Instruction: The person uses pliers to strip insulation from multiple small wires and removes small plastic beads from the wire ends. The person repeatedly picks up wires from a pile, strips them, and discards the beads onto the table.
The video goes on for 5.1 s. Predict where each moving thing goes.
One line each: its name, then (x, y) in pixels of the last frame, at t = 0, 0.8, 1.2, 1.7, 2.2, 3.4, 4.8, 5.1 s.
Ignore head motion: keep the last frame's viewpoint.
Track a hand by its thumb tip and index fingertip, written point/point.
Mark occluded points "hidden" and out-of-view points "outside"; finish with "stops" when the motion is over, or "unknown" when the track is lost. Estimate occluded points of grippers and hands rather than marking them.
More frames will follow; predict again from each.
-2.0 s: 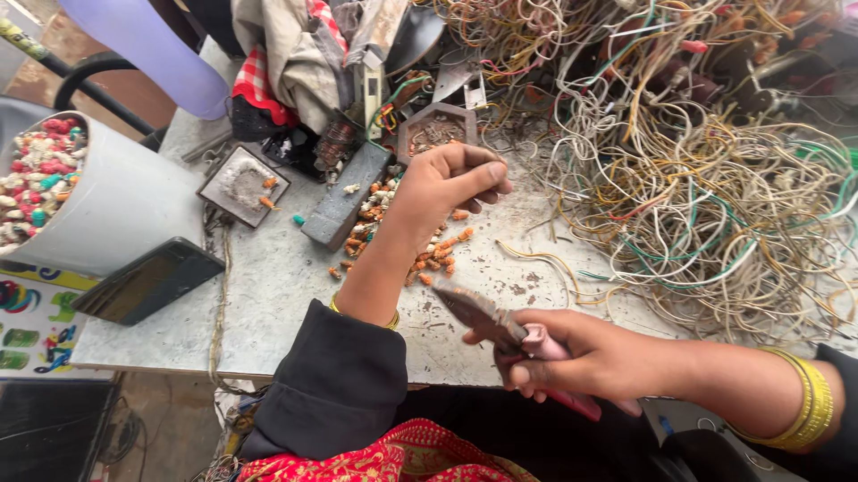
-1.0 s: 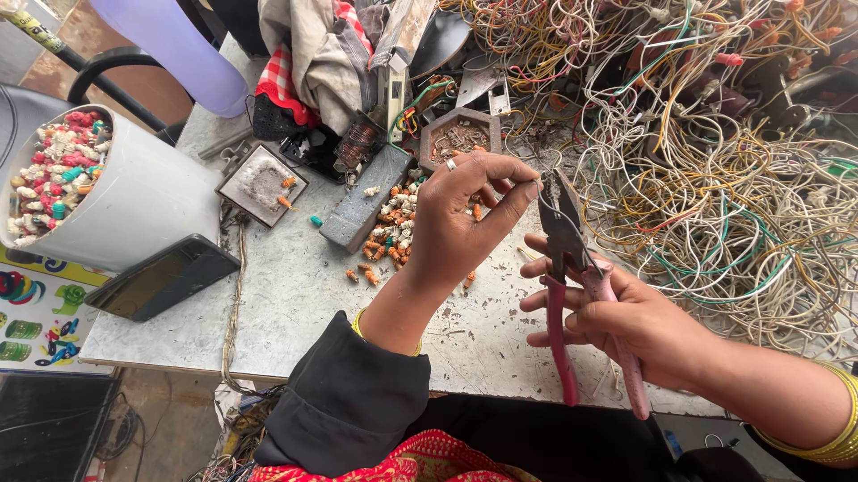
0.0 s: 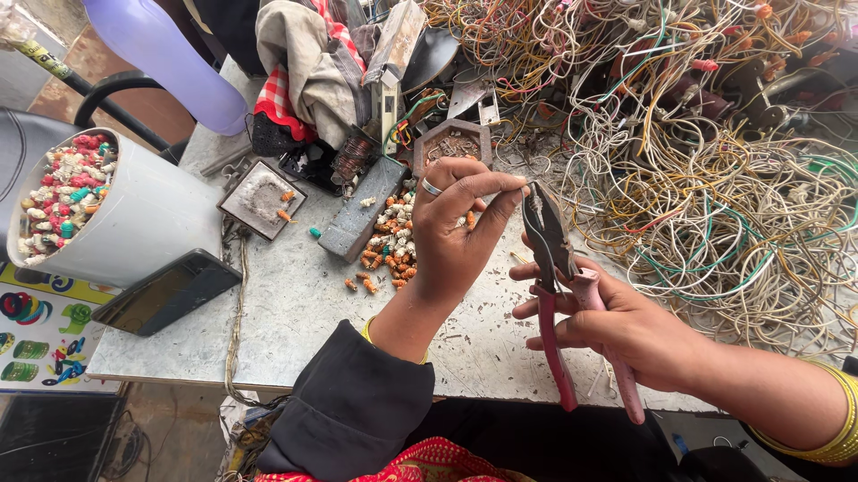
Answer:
red-handled pliers: (566, 280) (571, 278) (574, 279) (581, 277) (582, 275) (582, 278) (563, 296) (557, 296)
short dark wire piece: (536, 234) (558, 219) (582, 244) (574, 230) (565, 216) (580, 224) (450, 167) (441, 156)
left hand: (524, 192)/(519, 179) (531, 200)/(529, 185) (541, 215)/(542, 203) (552, 224)/(546, 204) (528, 206)/(524, 199) (540, 216)/(538, 207) (448, 185)/(470, 185) (445, 184)/(463, 179)
right hand: (566, 324)/(526, 253) (565, 316)/(547, 273) (562, 309)/(543, 272) (562, 290)/(551, 276) (564, 295)/(555, 267) (563, 291)/(551, 252) (551, 317)/(529, 293) (555, 314)/(534, 310)

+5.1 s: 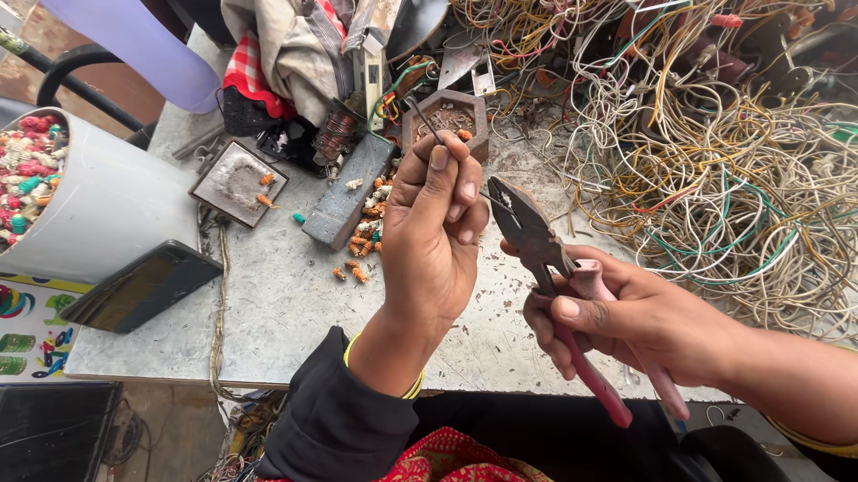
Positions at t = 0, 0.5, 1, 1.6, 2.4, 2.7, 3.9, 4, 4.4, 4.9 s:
red-handled pliers: (563, 281) (580, 286) (577, 282) (588, 240) (557, 345) (552, 338) (570, 285) (567, 280) (636, 218) outside
short dark wire piece: (432, 129) (393, 136) (355, 144) (416, 193) (500, 426) (502, 407) hidden hidden hidden hidden
left hand: (437, 161)/(458, 154) (284, 148)/(283, 140) (357, 166)/(371, 160) (406, 203)/(430, 205) (482, 416)/(502, 419) (471, 402)/(496, 403) (626, 421)/(621, 402) (628, 425)/(625, 398) (555, 454)/(565, 437) (718, 192)/(674, 127)
right hand: (562, 301)/(538, 296) (573, 292)/(529, 252) (572, 286)/(539, 249) (575, 242)/(544, 204) (563, 402)/(505, 320) (550, 402)/(490, 318) (553, 309)/(522, 243) (553, 304)/(516, 246) (612, 217)/(601, 171) outside

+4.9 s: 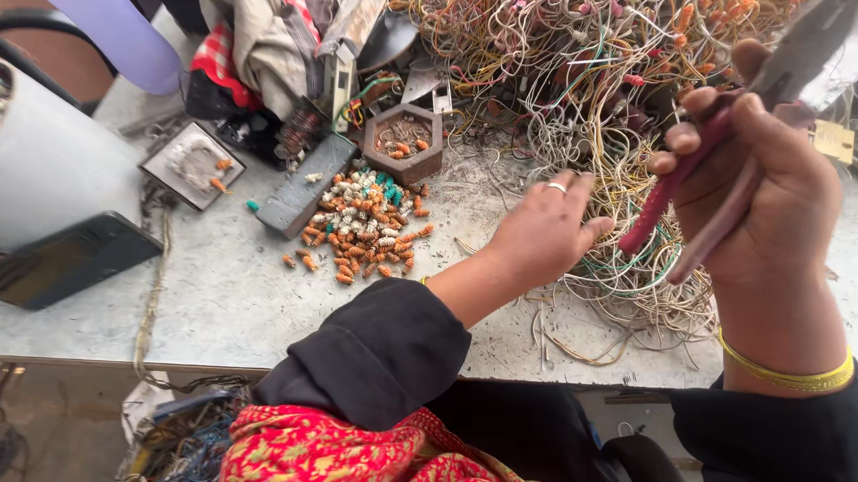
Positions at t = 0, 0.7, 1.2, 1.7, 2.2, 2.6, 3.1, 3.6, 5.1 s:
red-handled pliers: (744, 127) (601, 183) (564, 201) (528, 224) (533, 222) (539, 223) (550, 219) (527, 239) (527, 234)
bunch of white wires: hidden hidden (510, 118) (517, 110) (557, 136) (553, 135) (536, 132) (536, 132) (587, 132)
left hand: (613, 225)/(585, 172) (553, 142)/(551, 136) (516, 114)/(517, 107) (488, 123)/(485, 112) (514, 162)/(513, 149) (514, 160)/(513, 149) (513, 147)/(517, 136) (395, 152)/(397, 135) (553, 128)/(550, 123)
right hand: (755, 105)/(746, 74) (589, 171)/(595, 140) (551, 197)/(540, 158) (523, 227)/(505, 201) (529, 218)/(512, 183) (528, 212)/(517, 191) (534, 210)/(517, 183) (513, 230)/(497, 200) (527, 226)/(512, 216)

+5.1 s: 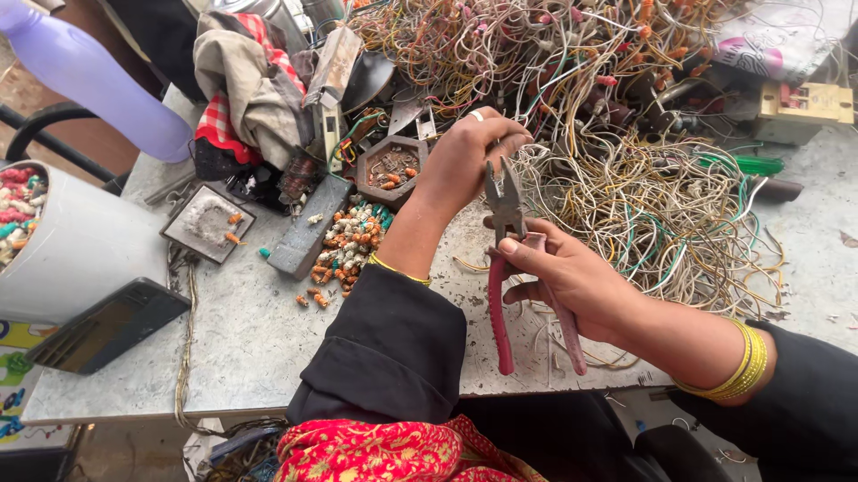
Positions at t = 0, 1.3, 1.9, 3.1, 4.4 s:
red-handled pliers: (515, 249) (518, 241) (524, 224) (536, 218) (501, 287)
bunch of white wires: (534, 153) (540, 146) (553, 132) (563, 142) (541, 156)
left hand: (524, 139)/(521, 134) (517, 136)/(516, 128) (505, 136)/(504, 129) (504, 165)/(504, 153) (531, 184)/(515, 157)
right hand: (511, 242)/(499, 232) (513, 235)/(501, 218) (518, 221)/(518, 196) (519, 216)/(514, 186) (489, 293)/(468, 267)

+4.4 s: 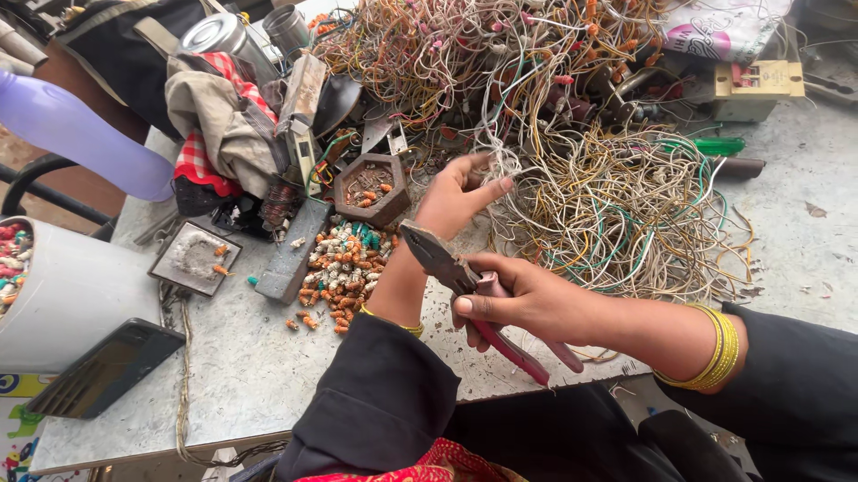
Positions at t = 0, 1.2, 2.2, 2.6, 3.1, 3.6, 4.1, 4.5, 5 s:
red-handled pliers: (477, 292) (509, 233) (493, 263) (489, 263) (492, 259) (490, 254) (496, 252) (490, 259) (488, 259)
bunch of white wires: (501, 161) (468, 140) (457, 143) (462, 146) (467, 152) (473, 149) (478, 150) (471, 142) (474, 143)
left hand: (503, 186)/(487, 162) (428, 187)/(410, 138) (398, 165)/(396, 155) (409, 170)/(412, 154) (427, 178)/(425, 168) (448, 197)/(446, 182) (453, 201)/(450, 185) (448, 199)/(448, 185) (450, 192)/(443, 182)
right hand: (465, 300)/(445, 276) (492, 229)/(480, 196) (479, 266)/(466, 234) (476, 265)/(470, 232) (481, 262)/(479, 228) (479, 256)/(469, 232) (482, 249)/(468, 233) (477, 251)/(454, 243) (480, 246)/(456, 252)

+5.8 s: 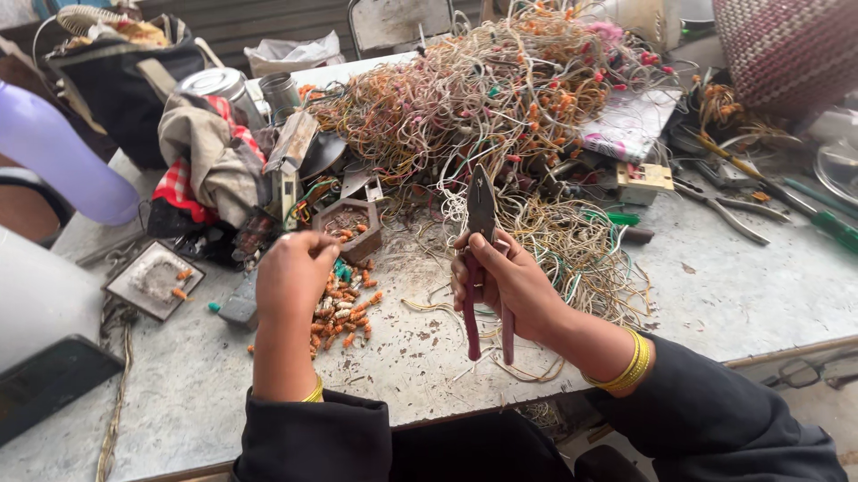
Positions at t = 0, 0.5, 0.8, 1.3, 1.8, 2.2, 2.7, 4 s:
red-handled pliers: (484, 254) (470, 272) (450, 301) (502, 262) (761, 347) hidden hidden hidden
bunch of white wires: (454, 204) (454, 204) (449, 206) (395, 216) (427, 193) (424, 220) (441, 263) (423, 250)
left hand: (335, 245)/(328, 240) (471, 242)/(441, 178) (434, 206)/(442, 194) (352, 214)/(365, 211) (402, 237)/(405, 239) (402, 264)/(402, 267) (428, 320)/(427, 333) (405, 316)/(405, 342)
right hand: (478, 238)/(461, 248) (461, 279)/(446, 272) (445, 299)/(422, 298) (510, 248)/(473, 224) (706, 388)/(665, 372) (583, 455)/(555, 449) outside/(564, 480) outside

